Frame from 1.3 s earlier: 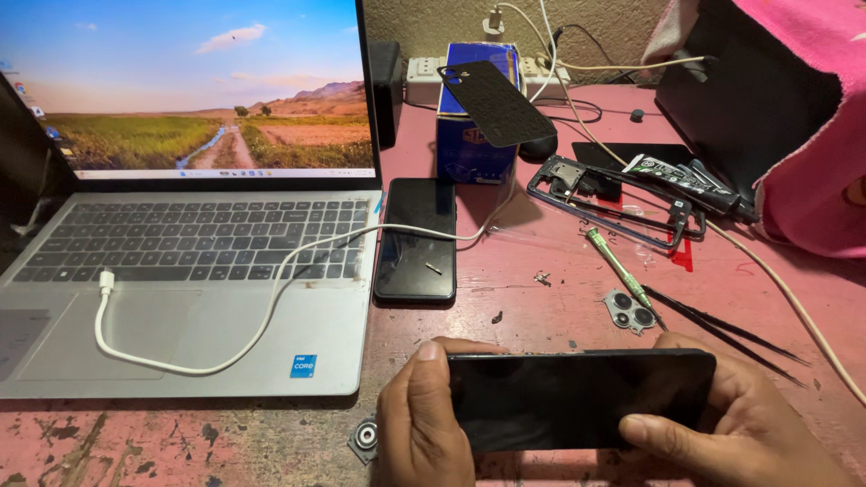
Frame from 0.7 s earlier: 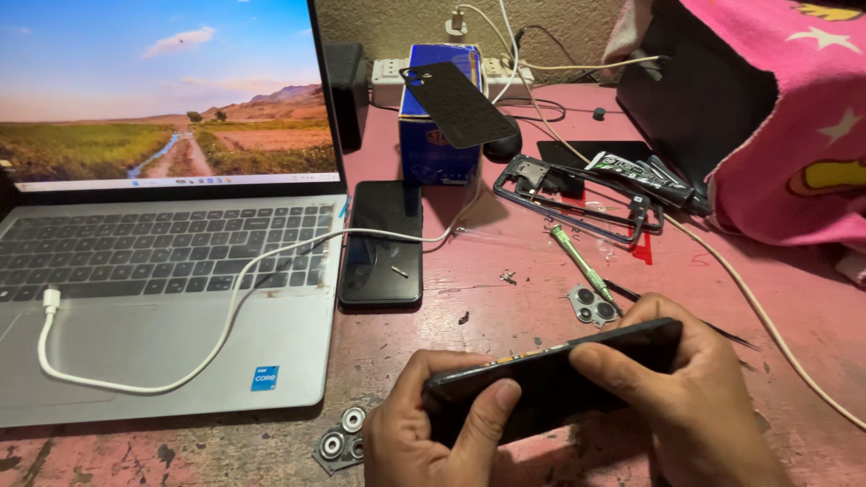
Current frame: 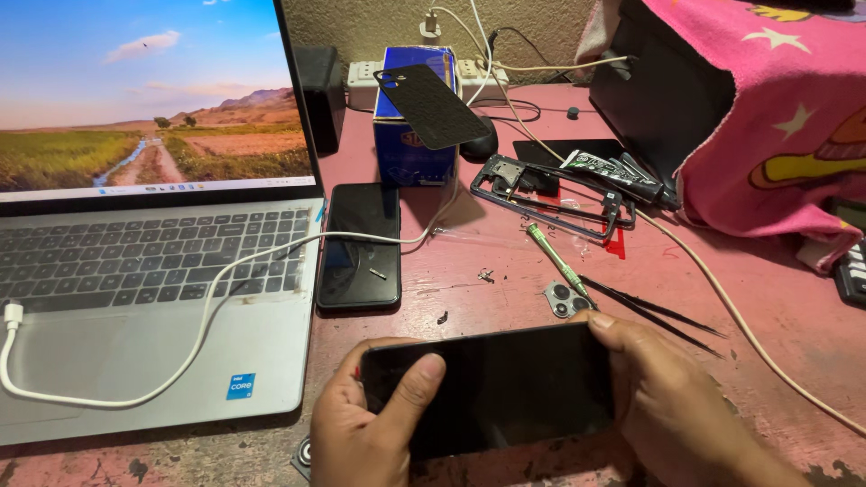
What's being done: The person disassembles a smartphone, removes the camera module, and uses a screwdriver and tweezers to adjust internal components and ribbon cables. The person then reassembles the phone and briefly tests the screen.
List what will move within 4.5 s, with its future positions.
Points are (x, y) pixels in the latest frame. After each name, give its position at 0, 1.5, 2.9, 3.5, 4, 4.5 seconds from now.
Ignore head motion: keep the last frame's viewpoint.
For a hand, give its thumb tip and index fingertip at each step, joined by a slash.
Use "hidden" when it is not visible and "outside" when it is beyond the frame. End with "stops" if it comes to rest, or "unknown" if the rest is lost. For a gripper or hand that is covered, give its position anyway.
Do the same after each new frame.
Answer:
black smartphone with red pull tab: (487, 390) (488, 373) (482, 372) stops
left hand: (431, 362)/(427, 355) (426, 365)/(424, 347) (414, 357)/(417, 334) (424, 368)/(421, 347) (418, 362)/(421, 346) (426, 363)/(427, 342)
right hand: (600, 326)/(554, 342) (589, 356)/(551, 311) (605, 409)/(558, 301) (596, 347)/(547, 315) (602, 373)/(551, 316) (595, 320)/(544, 342)

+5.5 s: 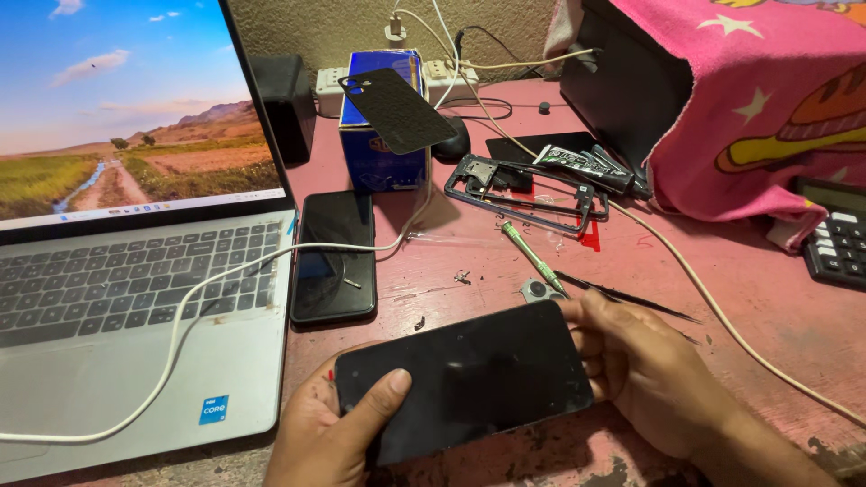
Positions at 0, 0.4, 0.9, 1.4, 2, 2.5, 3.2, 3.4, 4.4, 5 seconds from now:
black smartphone with red pull tab: (463, 381) (463, 384) (470, 394) (471, 400) (459, 388) (463, 390) (445, 364) (438, 362) (434, 356) (433, 354)
left hand: (402, 375)/(404, 351) (401, 376)/(406, 351) (403, 380)/(407, 358) (406, 387)/(410, 364) (399, 379)/(400, 353) (401, 376)/(402, 355) (385, 366)/(383, 337) (383, 364)/(383, 337) (372, 360)/(378, 341) (374, 357)/(385, 337)
right hand: (596, 301)/(543, 329) (567, 331)/(526, 314) (589, 285)/(542, 331) (575, 322)/(559, 337) (576, 315)/(563, 315) (611, 251)/(629, 301) (581, 343)/(530, 314) (569, 356)/(538, 321) (549, 374)/(537, 310) (583, 330)/(566, 318)

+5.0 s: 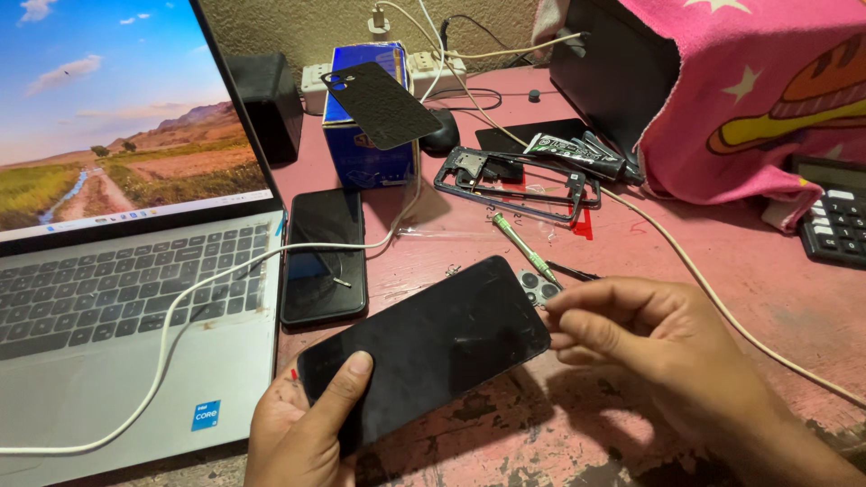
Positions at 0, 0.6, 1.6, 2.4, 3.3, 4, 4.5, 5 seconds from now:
black smartphone with red pull tab: (424, 350) (456, 363) (493, 382) (496, 379) (499, 377) (478, 371) (481, 362) (482, 354)
left hand: (363, 356)/(376, 335) (405, 370)/(393, 342) (402, 428)/(432, 350) (422, 442)/(438, 351) (425, 431)/(424, 351) (406, 428)/(421, 360) (403, 400)/(410, 370) (407, 399)/(409, 370)
right hand: (573, 321)/(557, 310) (549, 351)/(546, 289) (542, 346)/(519, 334) (549, 350)/(529, 329) (547, 348)/(527, 327) (529, 340)/(503, 318) (554, 329)/(546, 292) (565, 310)/(541, 288)

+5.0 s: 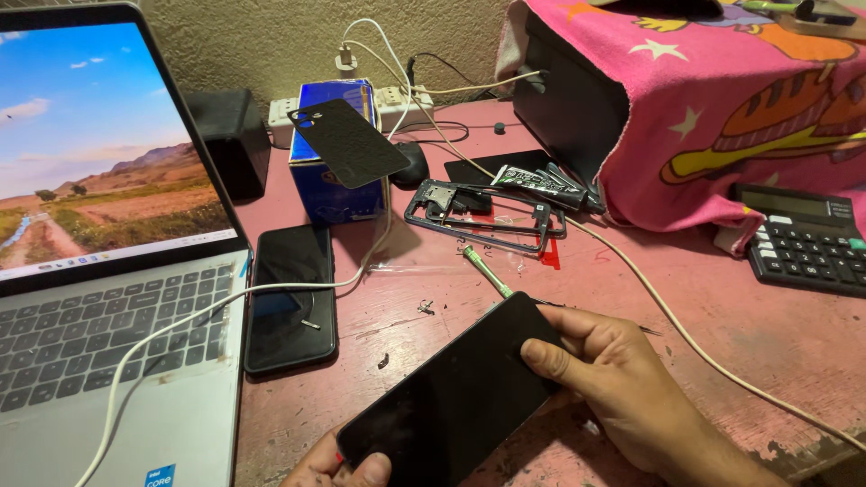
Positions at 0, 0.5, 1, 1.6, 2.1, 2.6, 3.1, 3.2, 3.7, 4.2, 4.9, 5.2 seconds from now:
black smartphone with red pull tab: (453, 395) (456, 397) (458, 392) (470, 397) (469, 400) (459, 397) (456, 398) (466, 398) (473, 387) (476, 386) (472, 425) (411, 444)
left hand: (379, 446)/(381, 413) (387, 441)/(383, 414) (388, 441)/(394, 398) (375, 443)/(386, 405) (373, 444)/(382, 400) (376, 434)/(382, 403) (370, 433)/(388, 390) (375, 440)/(399, 391) (395, 469)/(406, 397) (397, 461)/(401, 402) (326, 428)/(324, 375) (341, 427)/(355, 380)
right hand: (532, 350)/(509, 326) (534, 343)/(509, 323) (535, 335)/(509, 319) (542, 339)/(526, 326) (535, 354)/(525, 338) (539, 350)/(517, 335) (532, 337)/(505, 327) (535, 334)/(509, 327) (544, 327)/(525, 328) (548, 326)/(527, 329) (551, 451)/(532, 385) outside/(464, 445)

